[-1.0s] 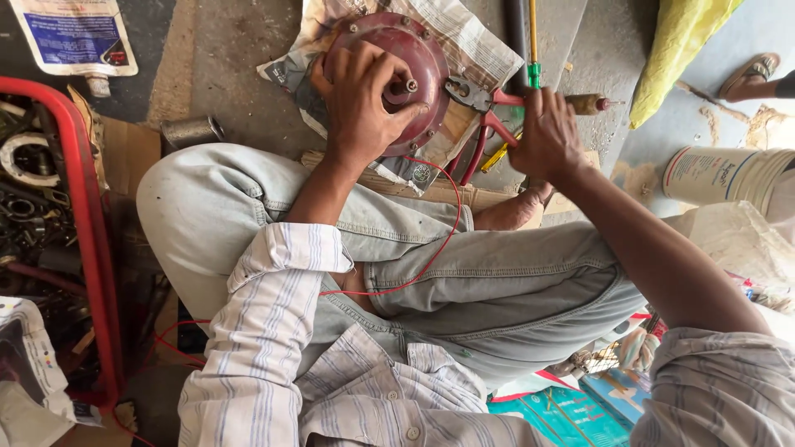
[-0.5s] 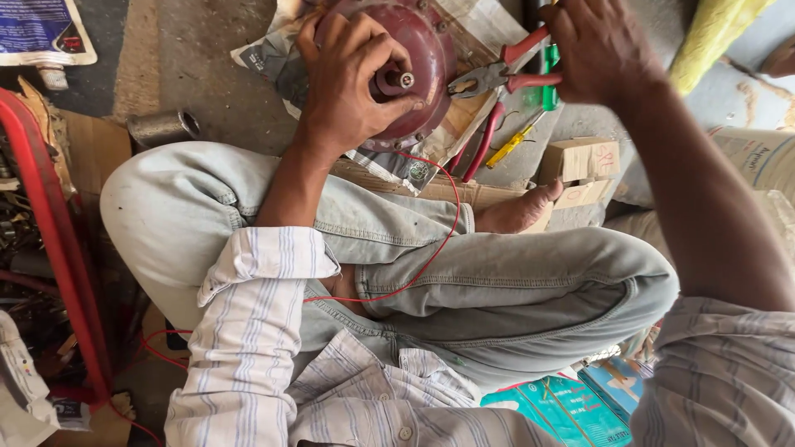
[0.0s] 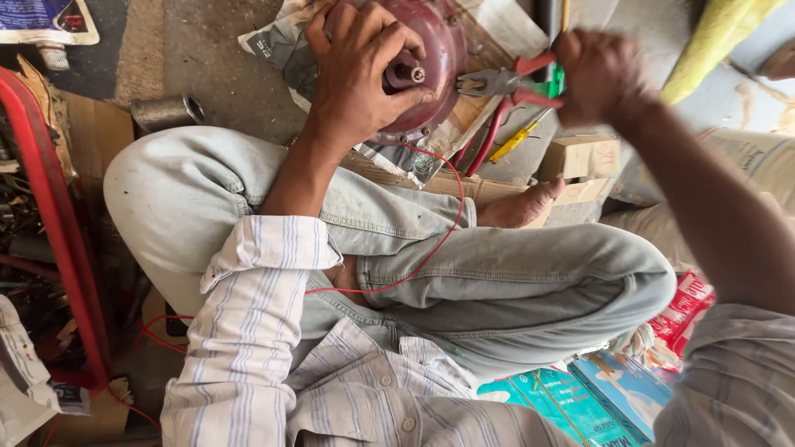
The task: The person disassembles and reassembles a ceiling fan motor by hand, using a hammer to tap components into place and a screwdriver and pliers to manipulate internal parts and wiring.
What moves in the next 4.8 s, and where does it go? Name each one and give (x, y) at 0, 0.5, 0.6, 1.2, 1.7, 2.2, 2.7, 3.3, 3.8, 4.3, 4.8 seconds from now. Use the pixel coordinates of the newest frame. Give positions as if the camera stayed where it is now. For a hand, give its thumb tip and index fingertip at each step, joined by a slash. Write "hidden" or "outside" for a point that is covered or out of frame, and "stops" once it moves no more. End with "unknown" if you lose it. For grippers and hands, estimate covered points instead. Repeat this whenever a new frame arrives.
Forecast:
red-handled combination pliers: (509, 82) (502, 104) (512, 93) (519, 102) (532, 82) (518, 86) (495, 91) (515, 78) (519, 75) (507, 93) (527, 62)
left hand: (430, 100)/(416, 52) (413, 78)/(412, 51) (415, 80)/(407, 56) (429, 91)/(394, 48) (410, 95)/(405, 2) (417, 95)/(426, 70) (427, 72)/(390, 53) (431, 88)/(425, 60) (423, 82)/(430, 62) (439, 79)/(410, 50) (433, 83)/(438, 64)
right hand: (528, 95)/(567, 59) (536, 153)/(544, 105) (533, 154)/(545, 105) (562, 138)/(544, 118) (560, 114)/(553, 97) (550, 105)/(540, 97) (517, 138)/(511, 119) (558, 89)/(532, 86) (553, 86)/(565, 50) (517, 118)/(548, 87) (551, 66)/(581, 21)

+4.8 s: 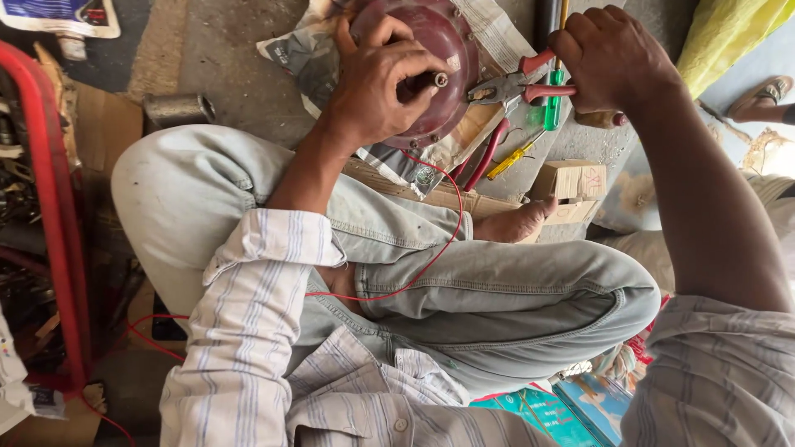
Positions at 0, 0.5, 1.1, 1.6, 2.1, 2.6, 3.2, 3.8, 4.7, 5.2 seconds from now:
maroon round fan motor: (410, 72) (404, 79) (404, 74) (415, 72) (417, 68) (413, 73) (421, 72) (397, 85) (422, 70) (420, 72)
red-handled combination pliers: (522, 82) (496, 132) (528, 124) (534, 86) (525, 66) (503, 103) (538, 65) (499, 113) (527, 120) (512, 111)
left hand: (438, 93)/(444, 75) (451, 89)/(418, 62) (421, 108)/(436, 53) (442, 88)/(425, 64) (432, 91)/(444, 71) (449, 92)/(425, 63) (445, 101)/(451, 76) (433, 102)/(418, 71) (428, 86)/(440, 75) (431, 94)/(448, 68)
right hand: (544, 87)/(572, 48) (513, 177)/(531, 142) (543, 164)/(546, 145) (551, 117)/(556, 112) (578, 82)/(574, 39) (509, 149)/(532, 111) (600, 85)/(590, 32) (521, 160)/(536, 119) (562, 159)/(546, 136) (540, 133)/(535, 127)

